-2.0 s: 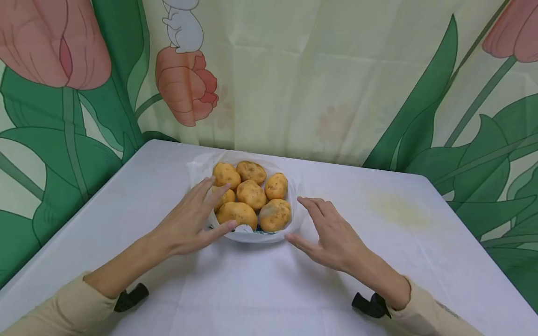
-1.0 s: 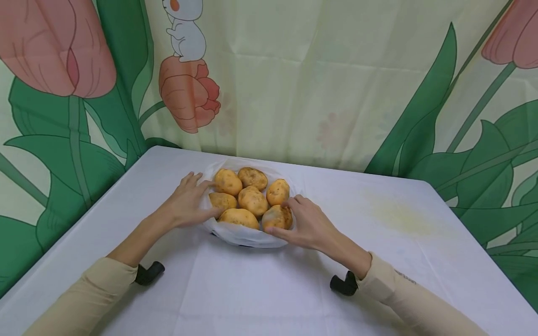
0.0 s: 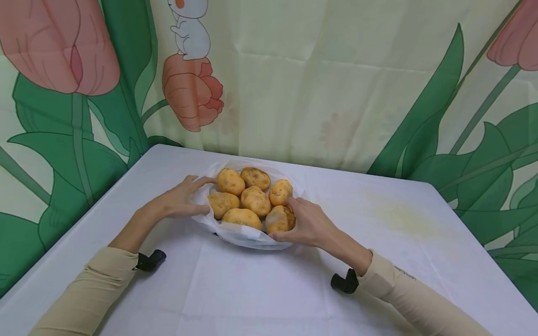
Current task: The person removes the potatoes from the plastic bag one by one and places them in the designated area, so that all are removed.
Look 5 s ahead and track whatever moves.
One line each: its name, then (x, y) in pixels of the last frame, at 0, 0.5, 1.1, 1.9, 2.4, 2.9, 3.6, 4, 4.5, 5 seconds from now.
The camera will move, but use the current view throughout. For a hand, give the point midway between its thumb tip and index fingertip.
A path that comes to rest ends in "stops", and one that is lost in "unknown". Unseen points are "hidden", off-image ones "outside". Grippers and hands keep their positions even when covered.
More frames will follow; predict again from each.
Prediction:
potato with a gray patch: (279, 220) (281, 217) (286, 214) (305, 212) (316, 210) (328, 202) (327, 195) stops
right hand: (281, 224) (282, 218) (289, 215) (308, 214) (321, 211) (332, 201) (330, 194) stops

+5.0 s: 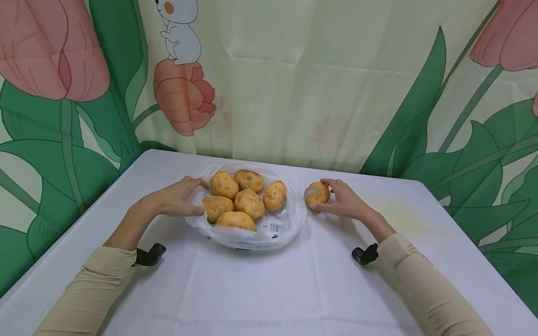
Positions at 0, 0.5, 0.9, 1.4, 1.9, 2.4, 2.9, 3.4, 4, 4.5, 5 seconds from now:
oval yellow potato with dark specks: (275, 195) (275, 195) (275, 195) (275, 195) (275, 195) (276, 196) (277, 195) (277, 195) (275, 191) (281, 191) (300, 191)
right hand: (320, 194) (320, 189) (299, 192) (283, 196) (279, 194) (279, 194) (279, 195) (279, 196) (279, 194) (287, 194) (306, 193)

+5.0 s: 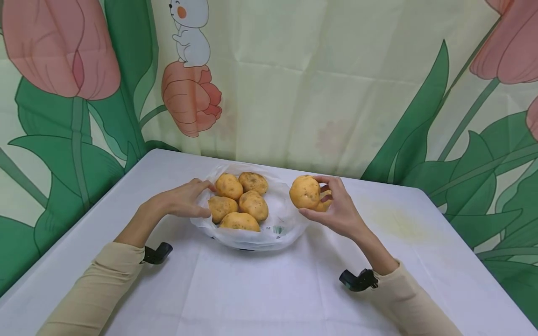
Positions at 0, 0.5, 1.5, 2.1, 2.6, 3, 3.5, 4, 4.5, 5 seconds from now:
oval yellow potato with dark specks: (305, 193) (329, 191) (349, 199) (347, 203) (351, 205) (345, 200) stops
right hand: (310, 196) (336, 194) (357, 200) (352, 205) (352, 203) (351, 200) (341, 192) (319, 192) (300, 200) (289, 206)

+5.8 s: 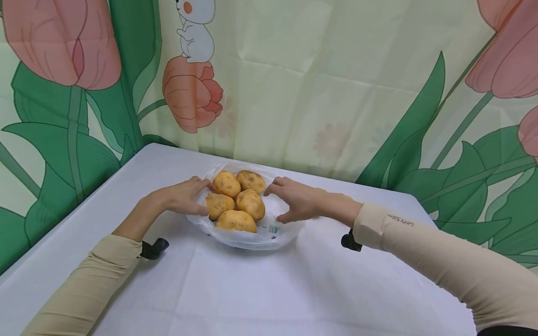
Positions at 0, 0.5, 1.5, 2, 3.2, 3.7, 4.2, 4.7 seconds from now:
plump golden-brown potato: (250, 204) (250, 204) (250, 204) (250, 204) (271, 185) (284, 188) (297, 189) (313, 189)
right hand: (273, 209) (264, 206) (253, 206) (251, 207) (273, 188) (288, 190) (301, 191) (317, 191)

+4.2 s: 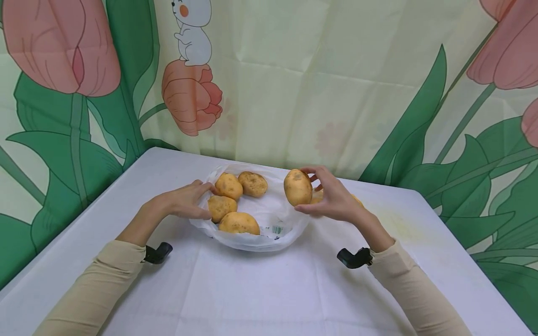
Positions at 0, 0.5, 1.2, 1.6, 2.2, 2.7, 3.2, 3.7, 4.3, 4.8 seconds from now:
plump golden-brown potato: (298, 189) (314, 189) (333, 191) (346, 192) (370, 196) (380, 202) (381, 211) (379, 216) stops
right hand: (302, 190) (317, 190) (338, 192) (352, 194) (376, 197) (386, 203) (385, 210) (383, 216) (384, 214) (381, 208)

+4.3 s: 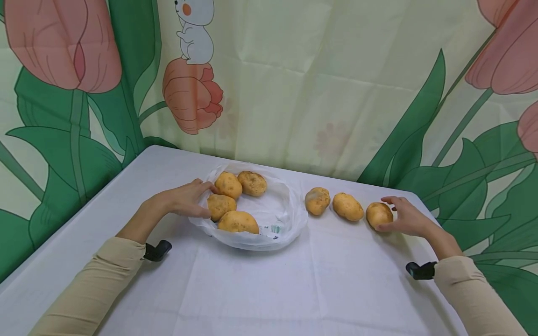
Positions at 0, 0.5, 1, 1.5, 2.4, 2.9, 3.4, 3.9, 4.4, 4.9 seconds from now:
right hand: (383, 216) (380, 209) (366, 198) (349, 196) (324, 204) (308, 206) (297, 216) (284, 217) (272, 213) (260, 219)

